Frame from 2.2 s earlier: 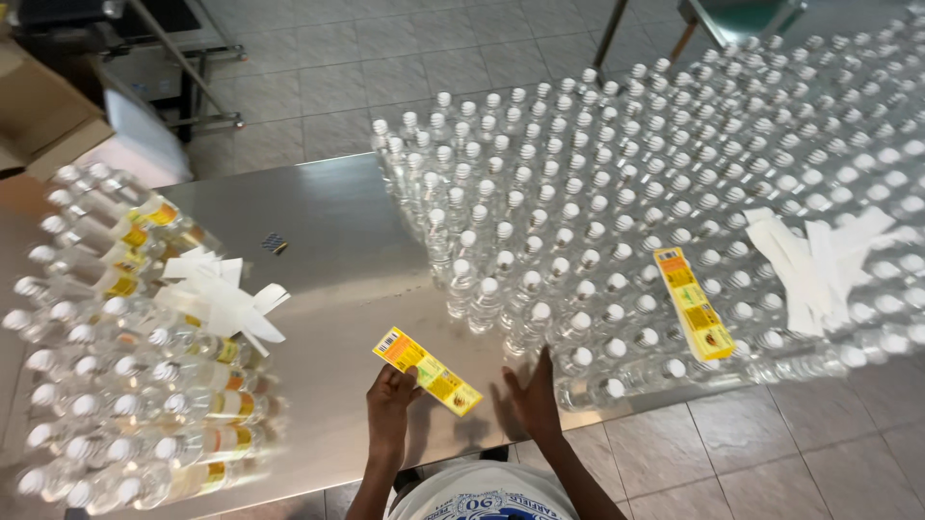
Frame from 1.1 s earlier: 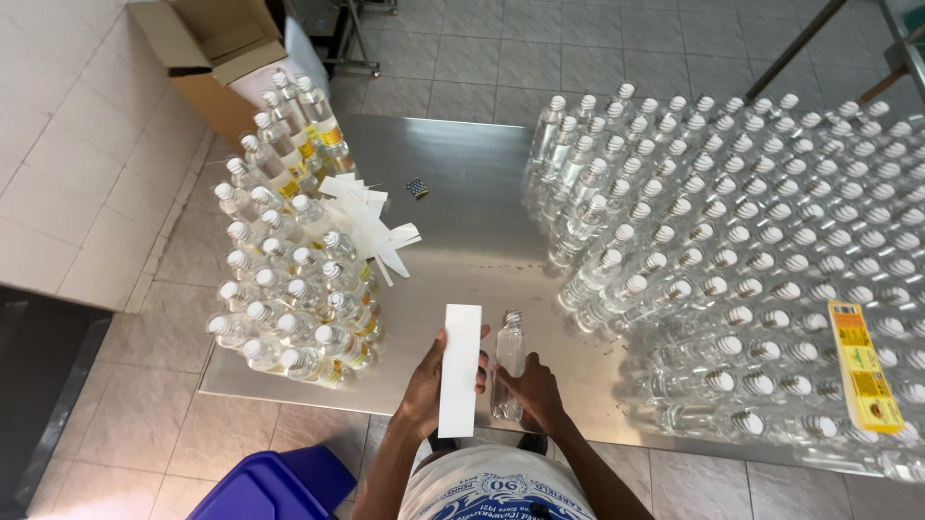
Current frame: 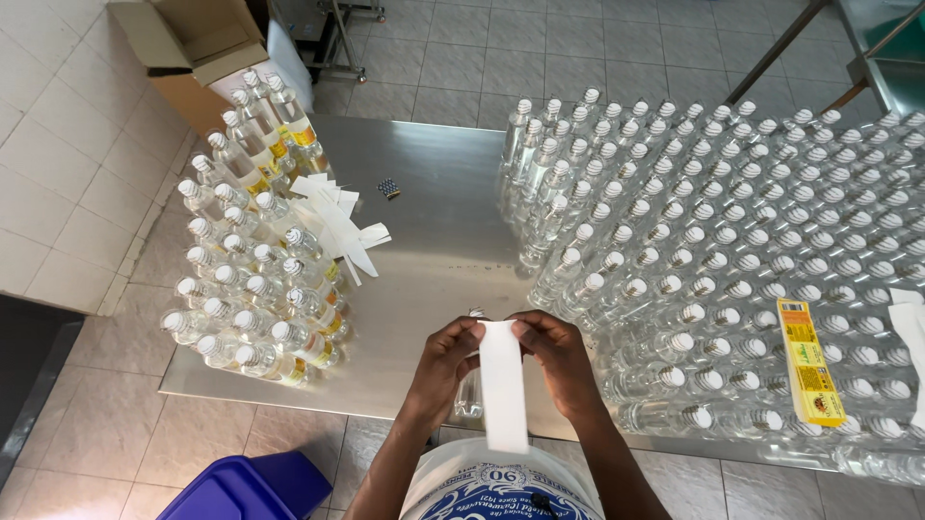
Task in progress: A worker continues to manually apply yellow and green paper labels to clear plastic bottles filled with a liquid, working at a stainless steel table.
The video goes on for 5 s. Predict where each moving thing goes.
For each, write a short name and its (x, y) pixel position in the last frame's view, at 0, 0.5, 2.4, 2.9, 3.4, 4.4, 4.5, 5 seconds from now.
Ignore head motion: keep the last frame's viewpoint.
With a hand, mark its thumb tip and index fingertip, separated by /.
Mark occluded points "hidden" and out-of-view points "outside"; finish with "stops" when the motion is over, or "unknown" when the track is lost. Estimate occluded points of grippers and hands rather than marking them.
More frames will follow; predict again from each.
yellow and green label: (503, 384) (516, 385) (407, 389) (407, 401) (436, 379) (484, 315) (510, 315) (502, 345)
left hand: (482, 336)/(495, 335) (491, 342)/(498, 341) (365, 363)/(374, 363) (366, 374)/(373, 377) (406, 352)/(415, 348) (460, 340)/(456, 326) (471, 345)/(473, 329) (486, 347)/(485, 334)
right hand: (517, 332)/(507, 328) (528, 333)/(518, 331) (466, 480)/(452, 474) unknown

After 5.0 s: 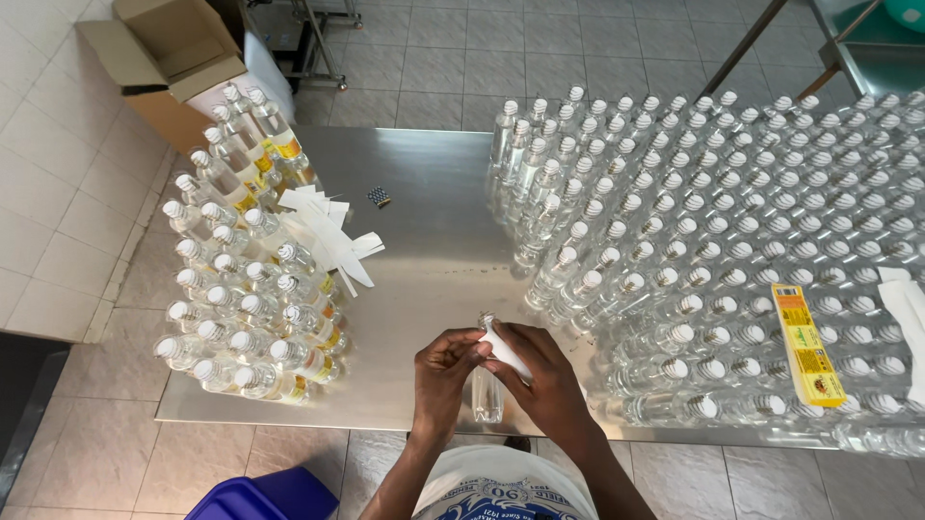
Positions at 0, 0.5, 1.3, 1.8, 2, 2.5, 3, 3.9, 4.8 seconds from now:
yellow and green label: (506, 351) (518, 366) (515, 341) (520, 323) (527, 309) (534, 370) (506, 367) (404, 357) (341, 359)
white label backing strip: hidden hidden hidden hidden hidden hidden hidden (476, 333) (358, 214)
left hand: (490, 354)/(488, 341) (491, 342)/(495, 332) (527, 353)/(528, 332) (494, 330)/(502, 329) (464, 334)/(470, 330) (511, 335)/(510, 323) (499, 345)/(506, 341) (355, 388)/(360, 379) (326, 368)/(338, 366)
right hand: (493, 373)/(498, 332) (524, 355)/(526, 326) (536, 343)/(535, 338) (549, 338)/(544, 333) (593, 318)/(594, 318) (536, 331)/(529, 325) (514, 343)/(508, 336) (485, 317)/(483, 322) unknown

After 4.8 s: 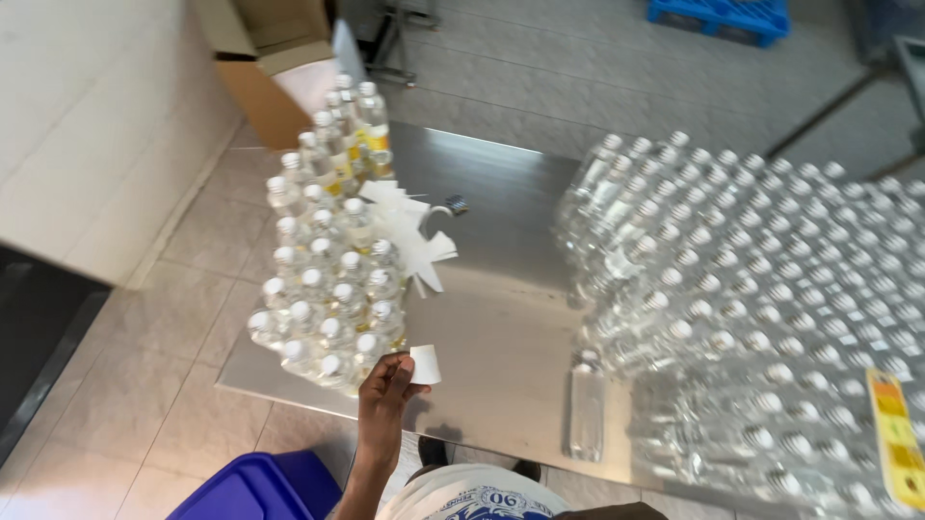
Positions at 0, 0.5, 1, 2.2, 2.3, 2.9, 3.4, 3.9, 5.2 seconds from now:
yellow and green label: (423, 364) (578, 380) (650, 395) (639, 430) (636, 431) (626, 436) (623, 438) (609, 434) (551, 403)
clear plastic bottle with white cap: (587, 406) (587, 406) (587, 406) (587, 406) (587, 406) (587, 406) (587, 406) (584, 407) (536, 376)
left hand: (409, 370)/(418, 370) (518, 378)/(525, 378) (563, 384)/(568, 382) (562, 417)/(554, 417) (560, 417)/(552, 416) (557, 434)/(537, 414) (554, 434)/(541, 412) (550, 432)/(531, 407) (546, 430)/(527, 388)

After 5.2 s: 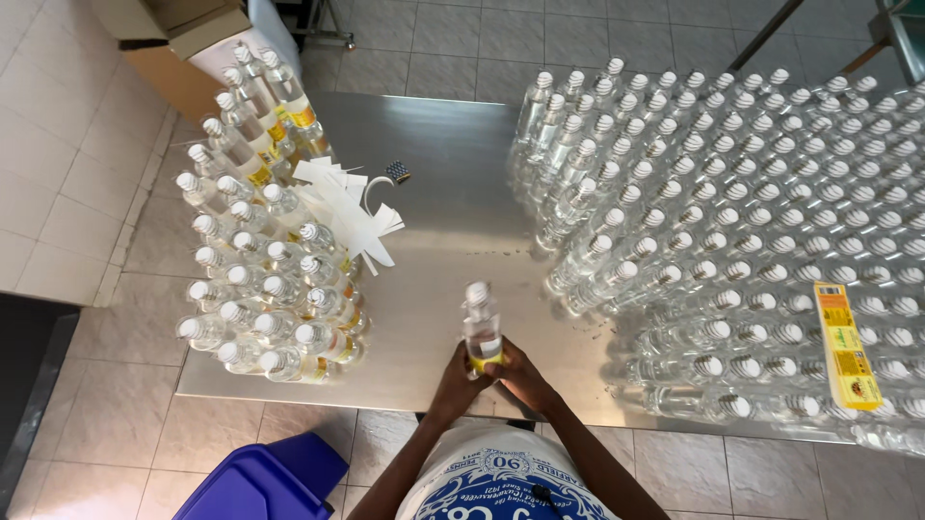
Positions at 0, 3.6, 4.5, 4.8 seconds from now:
yellow and green label: (486, 357) (364, 372) stops
clear plastic bottle with white cap: (481, 331) (352, 366) stops
black smartphone: hidden hidden (641, 514) (649, 469)

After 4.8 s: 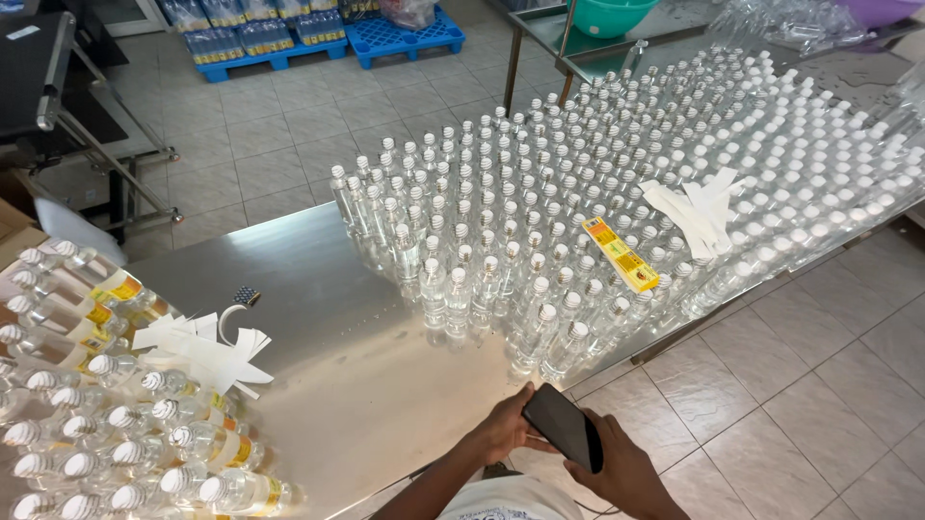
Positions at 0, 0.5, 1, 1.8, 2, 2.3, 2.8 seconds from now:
black smartphone: (562, 426) (547, 393) (549, 380) (564, 396) stops
left hand: (535, 390)/(560, 412) (518, 369)/(540, 380) (515, 359)/(535, 370) (517, 367)/(541, 377) stops
right hand: (568, 473)/(584, 418) (555, 432)/(574, 370) (559, 423)/(588, 351) (600, 412)/(589, 381) (599, 417)/(590, 380) (604, 411)/(591, 380) (598, 416)/(587, 383)

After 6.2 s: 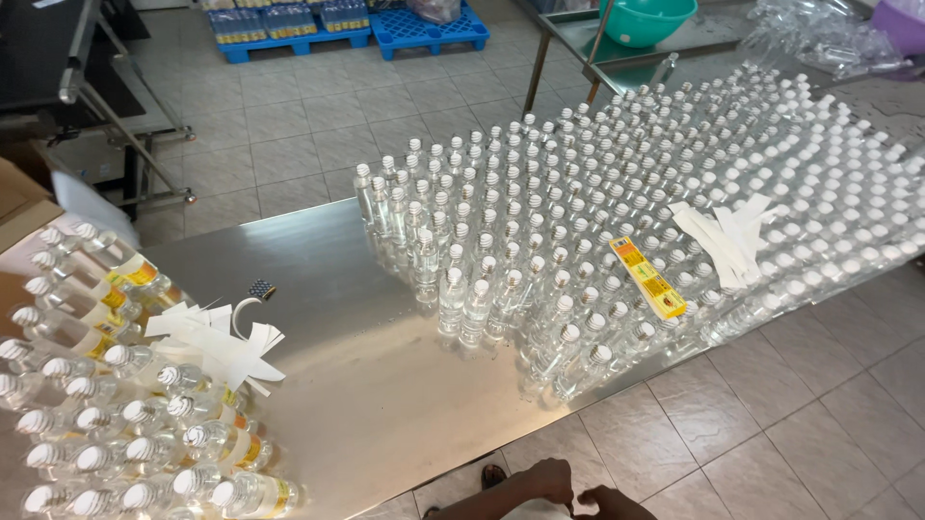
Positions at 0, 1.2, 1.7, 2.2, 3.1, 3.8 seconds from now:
yellow and green label: (647, 277) (644, 271) (561, 300) (444, 337) (446, 329) (481, 347)
clear plastic bottle with white cap: (548, 360) (559, 353) (475, 373) (419, 399) (411, 396) (411, 396)
left hand: (579, 516)/(562, 500) (566, 372)/(543, 339) (485, 381)/(469, 381) (440, 400)/(401, 396) (430, 341)/(436, 340) (448, 326)/(456, 327)
right hand: outside/(581, 501) (661, 299)/(661, 294) (585, 330)/(583, 326) (469, 365)/(466, 362) (446, 352)/(449, 316) (488, 327)/(482, 316)

